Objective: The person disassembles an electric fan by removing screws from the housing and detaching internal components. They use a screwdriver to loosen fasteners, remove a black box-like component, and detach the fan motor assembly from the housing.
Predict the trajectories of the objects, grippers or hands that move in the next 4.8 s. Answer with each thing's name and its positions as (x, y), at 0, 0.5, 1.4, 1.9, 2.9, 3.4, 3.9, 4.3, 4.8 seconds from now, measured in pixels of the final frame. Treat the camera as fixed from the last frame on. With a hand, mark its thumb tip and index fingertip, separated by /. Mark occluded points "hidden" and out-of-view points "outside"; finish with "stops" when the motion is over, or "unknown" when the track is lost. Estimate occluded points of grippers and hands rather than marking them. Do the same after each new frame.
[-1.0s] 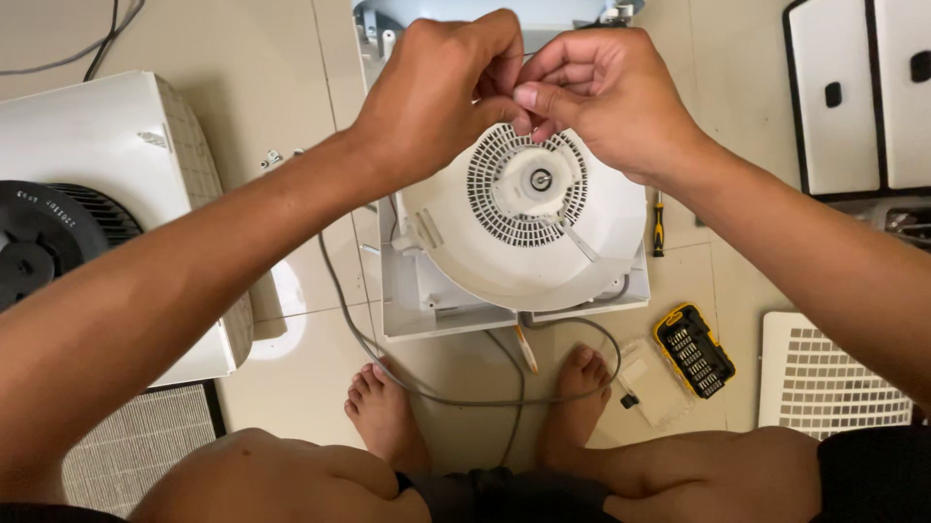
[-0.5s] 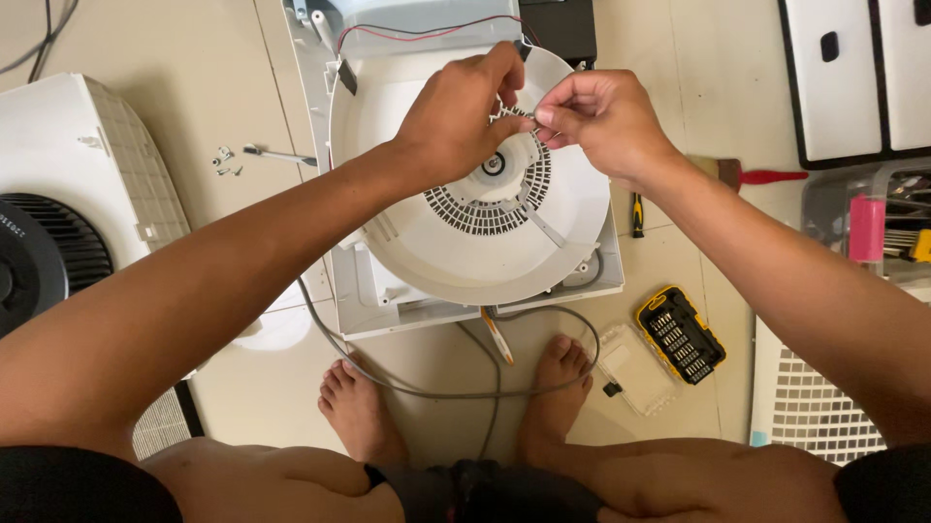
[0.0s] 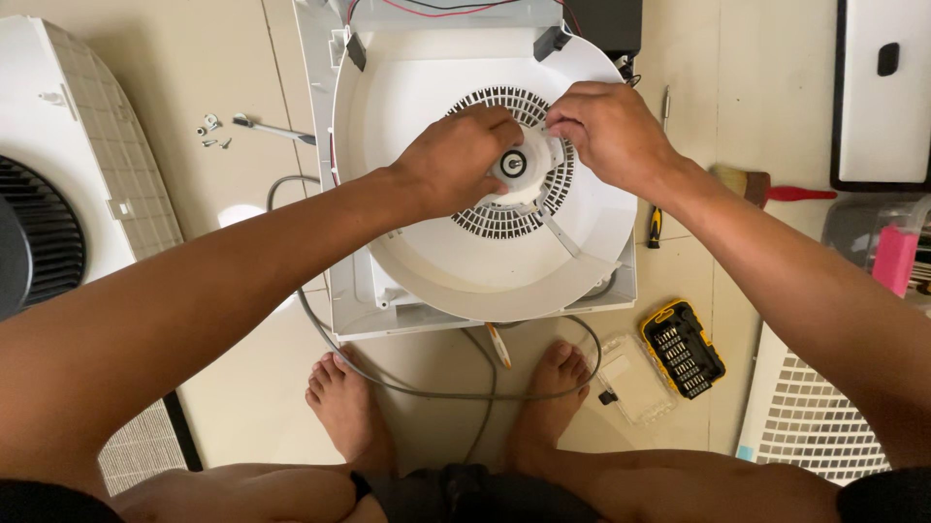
yellow and black screwdriver: (658, 203) (658, 203) (649, 179) (776, 81) (612, 154) (603, 156) (579, 203) (579, 239) (691, 223)
small silver screwdriver bit: hidden hidden hidden outside (611, 35) (603, 38) (614, 25) (632, 25) (735, 233)
left hand: (498, 196)/(510, 150) (497, 193)/(510, 154) (497, 189)/(508, 151) (581, 76)/outside (597, 78)/outside (597, 76)/outside (611, 82)/outside (630, 100)/outside (761, 62)/(788, 81)
right hand: (555, 129)/(552, 123) (556, 127)/(554, 122) (631, 206)/(661, 192) (749, 123)/(752, 101) (617, 173)/(609, 155) (608, 180)/(593, 160) (585, 240)/(549, 219) (580, 286)/(541, 268) (622, 276)/(617, 238)

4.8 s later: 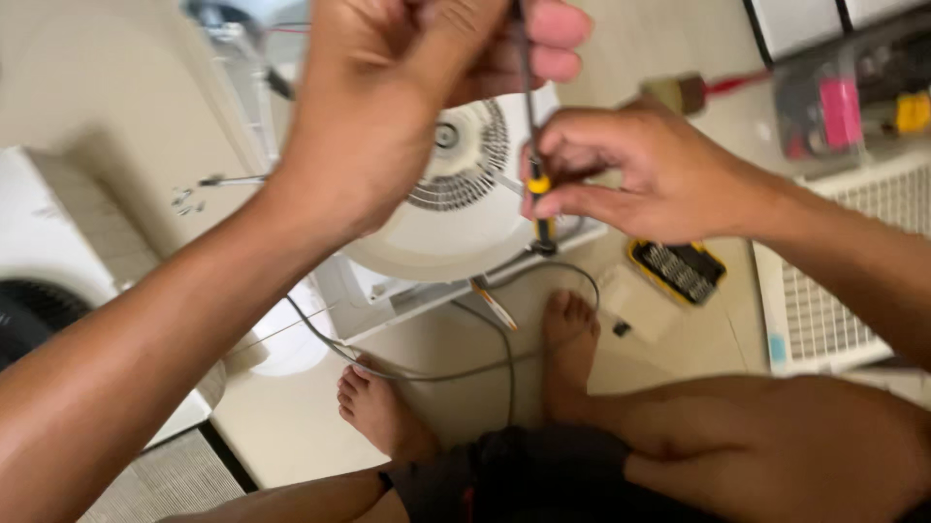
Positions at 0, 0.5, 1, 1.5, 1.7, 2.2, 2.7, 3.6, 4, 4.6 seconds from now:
yellow and black screwdriver: (531, 131) (749, 211) (652, 249) (576, 343) (577, 312) (578, 243) stops
yellow and black bit case with clear lid: (675, 266) (675, 266) (675, 266) (675, 266) (645, 265) (651, 249) (644, 233) stops
small silver screwdriver bit: (637, 130) (743, 216) (655, 249) (687, 234) hidden hidden hidden hidden hidden hidden
left hand: outside (731, 228)/(734, 226) (654, 256)/(655, 259) (619, 269)/(615, 270) (597, 277)/(584, 261) (609, 237)/(614, 221) (631, 246)/(636, 204) (626, 253)/(642, 203) (634, 250)/(648, 215) (630, 249)/(644, 216)
right hand: (546, 210)/(531, 176) (753, 215)/(741, 192) (676, 239)/(669, 240) (698, 229)/(697, 230) (689, 266)/(690, 262) (676, 279)/(679, 294) (646, 271)/(667, 248) (637, 240)/(660, 218) (642, 243)/(659, 240) (658, 230)/(661, 231)

